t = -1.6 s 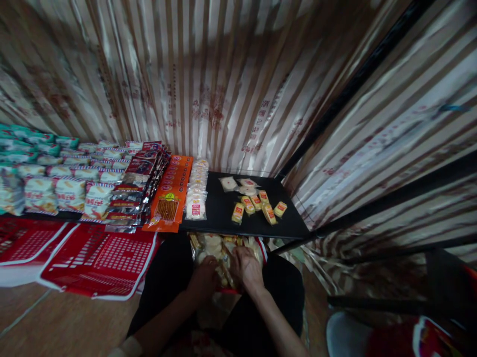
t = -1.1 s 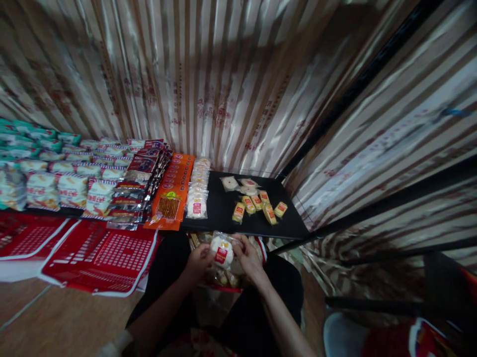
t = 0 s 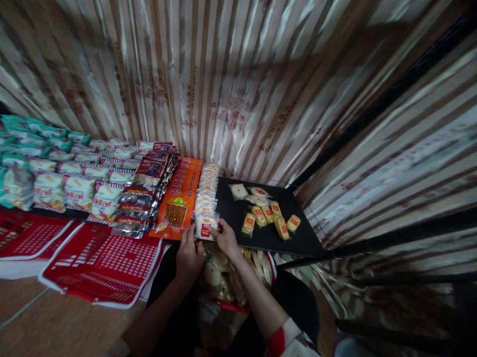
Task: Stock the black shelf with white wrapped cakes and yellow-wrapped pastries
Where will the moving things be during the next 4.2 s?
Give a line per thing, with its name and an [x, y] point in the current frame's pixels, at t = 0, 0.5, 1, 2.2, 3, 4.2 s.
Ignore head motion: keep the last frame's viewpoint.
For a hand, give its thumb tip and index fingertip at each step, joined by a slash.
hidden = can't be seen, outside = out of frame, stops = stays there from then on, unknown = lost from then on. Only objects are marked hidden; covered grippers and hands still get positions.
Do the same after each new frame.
white wrapped round cake with red label: [206, 226] [206, 223] [206, 220] [205, 215] [206, 213] [206, 210]
left hand: [198, 241]/[195, 225] [200, 241]/[204, 228] [201, 235]/[203, 223] [205, 231]/[209, 222] [206, 228]/[210, 220] [206, 227]/[210, 217]
right hand: [209, 227]/[211, 224] [210, 224]/[215, 215] [210, 221]/[214, 213] [198, 199]/[199, 194] [198, 186]/[200, 182] [208, 174]/[211, 170]

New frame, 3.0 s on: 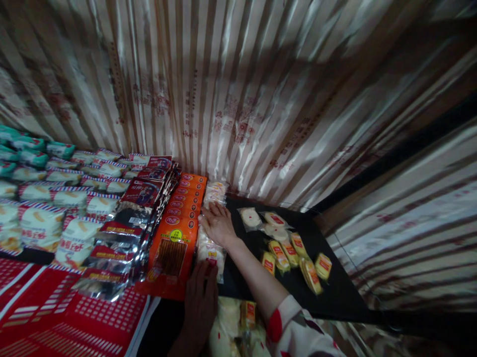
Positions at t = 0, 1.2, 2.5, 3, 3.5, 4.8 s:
white wrapped round cake with red label: [250, 218] [250, 218] [252, 246] outside [218, 324] [209, 263]
left hand: [210, 280]/[215, 266] [209, 279]/[215, 263] [210, 296]/[217, 280] [236, 354]/[232, 329] [211, 343]/[202, 331] [211, 279]/[209, 267]
right hand: [200, 217]/[202, 209] [211, 197]/[216, 190] [264, 248]/[258, 246] [250, 339]/[242, 330] [232, 346]/[235, 325] [218, 275]/[221, 260]

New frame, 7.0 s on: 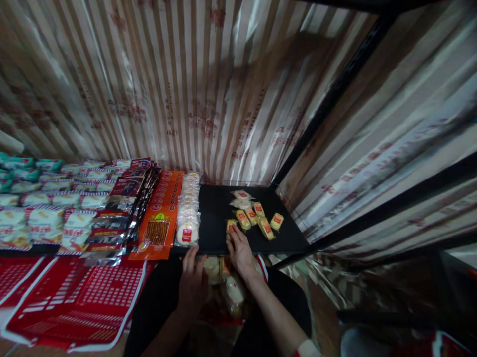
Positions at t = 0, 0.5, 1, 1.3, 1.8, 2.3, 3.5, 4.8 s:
white wrapped round cake with red label: hidden hidden hidden hidden hidden [223, 294] [225, 235] [230, 265]
left hand: [200, 268]/[206, 258] [209, 296]/[215, 288] [211, 312]/[220, 299] [213, 312]/[223, 299] [221, 312]/[226, 287] [214, 293]/[219, 276] [213, 236]/[219, 232] [220, 254]/[237, 248]
right hand: [231, 242]/[227, 232] [243, 265]/[237, 258] [244, 286]/[244, 272] [252, 288]/[248, 291] [240, 281]/[239, 288] [230, 274]/[227, 282] [240, 234]/[232, 236] [232, 253]/[227, 235]

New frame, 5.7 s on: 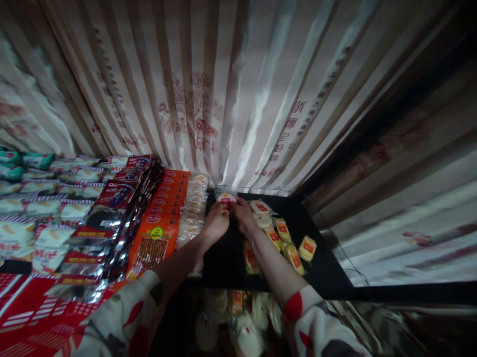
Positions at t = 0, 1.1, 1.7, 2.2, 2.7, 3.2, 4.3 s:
white wrapped round cake with red label: [226, 201] [218, 190] [218, 190] [218, 190] [218, 190] [218, 190] hidden
white wrapped round cake with red label: [260, 207] [260, 207] [259, 206] [243, 207] [229, 206] [222, 196] [218, 195]
left hand: [226, 212]/[230, 207] [222, 206]/[224, 197] [234, 221]/[238, 214] [243, 219]/[242, 213] [227, 211]/[223, 201] [228, 212]/[224, 200] [225, 209]/[229, 208]
right hand: [232, 203]/[230, 199] [223, 192]/[227, 190] [255, 208]/[263, 202] [241, 216]/[249, 198] [233, 210]/[237, 205] [226, 200]/[232, 193] [239, 206]/[239, 201]

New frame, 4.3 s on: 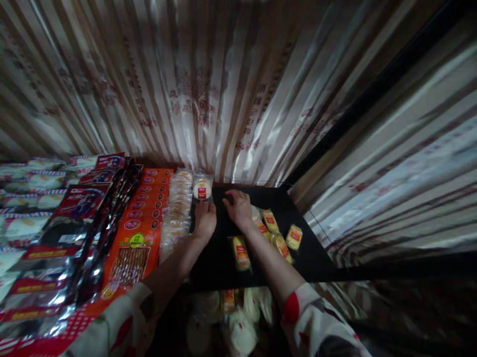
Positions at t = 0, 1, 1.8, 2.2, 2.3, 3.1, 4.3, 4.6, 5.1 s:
white wrapped round cake with red label: [253, 212] [230, 209] [217, 222] [204, 206] [205, 206] [203, 199] stops
left hand: [211, 205]/[215, 203] [221, 222]/[219, 213] [207, 218]/[213, 204] [208, 227]/[209, 209] [210, 226]/[210, 208] [213, 216]/[210, 203] [214, 227]/[216, 214] [234, 267]/[242, 255] [200, 340]/[207, 316]
right hand: [225, 200]/[225, 195] [238, 206]/[236, 208] [223, 216]/[219, 214] [213, 205]/[212, 205] [212, 204]/[212, 204] [212, 201]/[215, 198] [238, 226]/[231, 218] [254, 268]/[243, 256] [248, 331]/[238, 314]

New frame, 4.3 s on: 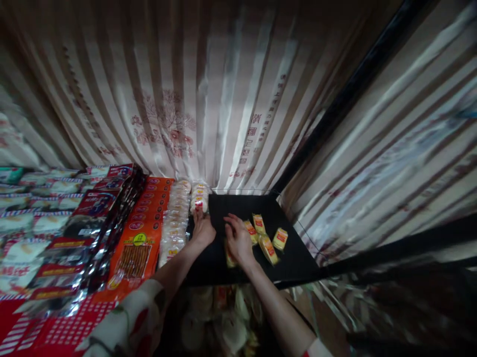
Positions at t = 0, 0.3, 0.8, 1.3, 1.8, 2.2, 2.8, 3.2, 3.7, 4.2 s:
white wrapped round cake with red label: hidden hidden hidden hidden hidden hidden hidden [193, 300] [189, 329] [203, 327]
left hand: [208, 228]/[211, 217] [224, 260]/[231, 252] [193, 329]/[201, 310] [184, 347]/[192, 339] outside outside outside outside outside/[176, 337] [196, 326]/[196, 311]
right hand: [228, 226]/[223, 219] [241, 260]/[232, 251] [237, 322]/[228, 308] [200, 353]/[195, 353] outside outside outside [197, 314]/[188, 299] [207, 322]/[202, 319] [224, 334]/[220, 327]

